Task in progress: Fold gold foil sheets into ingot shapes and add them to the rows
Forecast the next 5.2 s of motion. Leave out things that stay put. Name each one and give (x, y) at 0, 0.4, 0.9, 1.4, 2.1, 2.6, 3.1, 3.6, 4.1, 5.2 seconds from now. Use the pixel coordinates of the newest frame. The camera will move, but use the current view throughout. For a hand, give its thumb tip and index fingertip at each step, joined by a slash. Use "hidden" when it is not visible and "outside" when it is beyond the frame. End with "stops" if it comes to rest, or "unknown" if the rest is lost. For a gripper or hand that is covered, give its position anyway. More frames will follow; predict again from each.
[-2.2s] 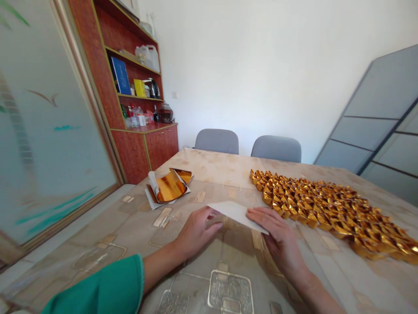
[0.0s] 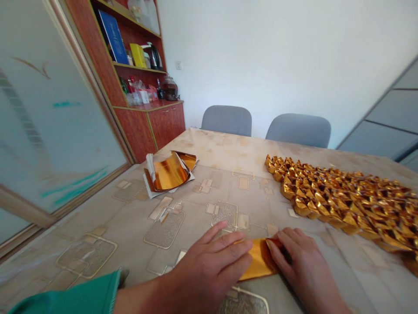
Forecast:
gold foil sheet with white backing: (251, 259) (249, 252) (247, 250) (247, 250) (248, 249) (251, 249) (249, 250) (249, 253) (248, 251) (246, 246)
left hand: (239, 280)/(256, 264) (233, 277)/(246, 261) (233, 298)/(249, 263) (231, 302)/(249, 262) (229, 305)/(251, 266) (234, 302)/(251, 263) (218, 308)/(241, 267) (221, 273)/(223, 267) (224, 295)/(234, 269) (225, 270)/(220, 260)
right hand: (269, 242)/(273, 253) (269, 243)/(275, 256) (270, 243)/(276, 257) (271, 240)/(274, 254) (272, 237)/(271, 237) (268, 300)/(257, 275) (275, 299)/(261, 269) (289, 303)/(273, 274) (245, 291)/(240, 273) (238, 260)/(239, 272)

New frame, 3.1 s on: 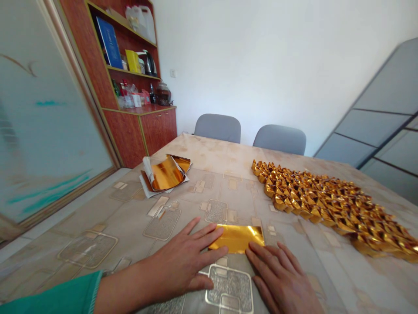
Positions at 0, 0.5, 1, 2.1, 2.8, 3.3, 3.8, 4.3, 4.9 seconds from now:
left hand: (211, 286)/(230, 252) (213, 256)/(215, 253) (216, 276)/(224, 255) (216, 255)/(213, 247) (220, 246)/(215, 248) (216, 234)/(213, 236) (218, 233)/(210, 230) (215, 231)/(207, 229) (221, 258)/(229, 251)
right hand: (256, 273)/(246, 253) (266, 274)/(256, 255) (233, 269)/(229, 257) (228, 247)/(228, 256) (229, 244)/(228, 254) (230, 242)/(231, 254) (233, 240)/(233, 248) (231, 240)/(229, 239) (231, 240)/(228, 233)

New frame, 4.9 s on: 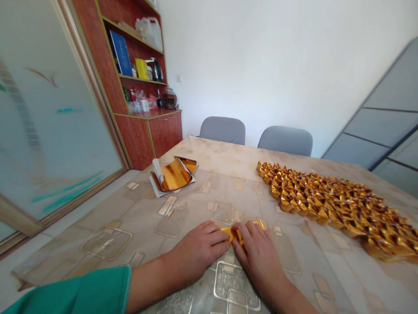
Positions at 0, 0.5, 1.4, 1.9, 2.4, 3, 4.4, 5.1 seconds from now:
gold foil sheet with white backing: (239, 233) (242, 231) (232, 230) (237, 242) (236, 241) (223, 238) (225, 231) (222, 234)
left hand: (227, 255)/(235, 249) (227, 260)/(238, 249) (219, 236)/(225, 225) (228, 223)/(233, 216) (225, 226)/(222, 224) (230, 219)/(232, 226) (223, 265)/(219, 255) (215, 265)/(218, 266)
right hand: (237, 239)/(234, 233) (239, 245)/(232, 232) (241, 237)/(234, 232) (244, 236)/(239, 236) (243, 238)/(238, 236) (244, 249)/(229, 252) (225, 247)/(225, 250) (228, 252)/(224, 254)

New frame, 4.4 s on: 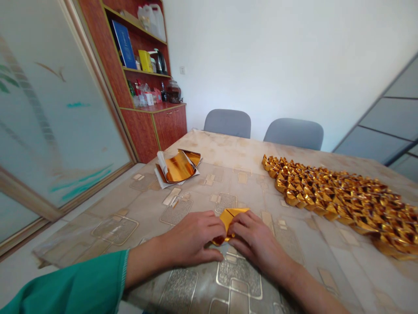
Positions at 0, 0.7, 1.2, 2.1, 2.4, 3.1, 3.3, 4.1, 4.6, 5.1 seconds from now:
left hand: (226, 254)/(222, 245) (218, 255)/(222, 255) (200, 248)/(211, 250) (202, 260)/(217, 241) (200, 256)/(212, 245) (202, 249)/(213, 249) (203, 250)/(213, 252) (209, 248)/(223, 241) (218, 241)/(224, 232) (210, 234)/(217, 225)
right hand: (229, 238)/(228, 240) (231, 243)/(227, 244) (227, 232)/(230, 239) (226, 231)/(229, 238) (226, 232)/(228, 237) (225, 232)/(229, 237) (227, 232)/(229, 233) (234, 240)/(229, 241) (238, 247)/(228, 244) (234, 247)/(227, 246)

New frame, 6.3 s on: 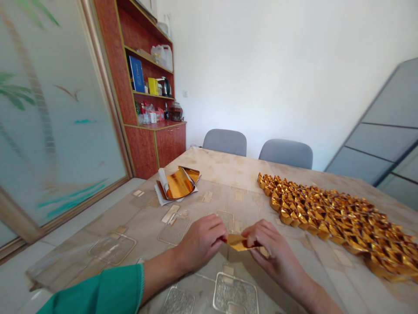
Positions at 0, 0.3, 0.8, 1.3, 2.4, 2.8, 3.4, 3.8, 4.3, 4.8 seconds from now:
gold foil sheet with white backing: (237, 242) (238, 259) (235, 259) (236, 260) (234, 251) (237, 249) (234, 252) stops
left hand: (224, 234)/(224, 242) (229, 253)/(228, 258) (224, 266)/(233, 264) (221, 266)/(231, 264) (221, 260)/(232, 261) (220, 264)/(234, 256) (223, 268)/(234, 259) (222, 270)/(234, 257) (218, 270)/(239, 255) (222, 267)/(239, 261)
right hand: (251, 244)/(251, 253) (251, 264)/(250, 273) (244, 272)/(242, 273) (242, 266)/(236, 255) (244, 253)/(241, 261) (240, 246)/(242, 255) (239, 246)/(242, 252) (237, 245)/(241, 250) (237, 247)/(239, 252) (237, 251)/(238, 251)

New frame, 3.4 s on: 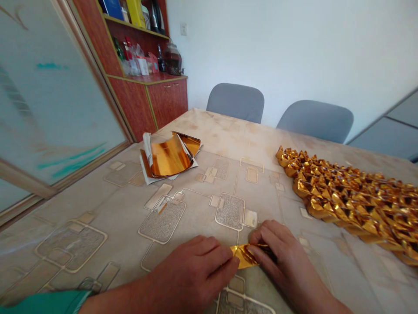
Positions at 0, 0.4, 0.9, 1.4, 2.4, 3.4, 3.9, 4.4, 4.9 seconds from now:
gold foil sheet with white backing: (244, 256) (243, 256) (238, 256) (242, 258) (243, 253) (254, 240) (259, 253) (259, 253) (253, 238)
left hand: (228, 284)/(244, 270) (226, 285)/(244, 266) (220, 281)/(253, 267) (226, 283)/(252, 275) (240, 254)/(236, 248) (259, 239)/(246, 241) (272, 254)/(253, 248) (269, 255)/(257, 246) (260, 245)/(249, 229)
right hand: (250, 245)/(254, 254) (248, 244)/(253, 251) (248, 245)/(249, 252) (249, 255)/(250, 255) (261, 251)/(254, 251) (330, 223)/(295, 223) (284, 245)/(282, 260) (291, 244)/(282, 257) (270, 239)/(268, 245)

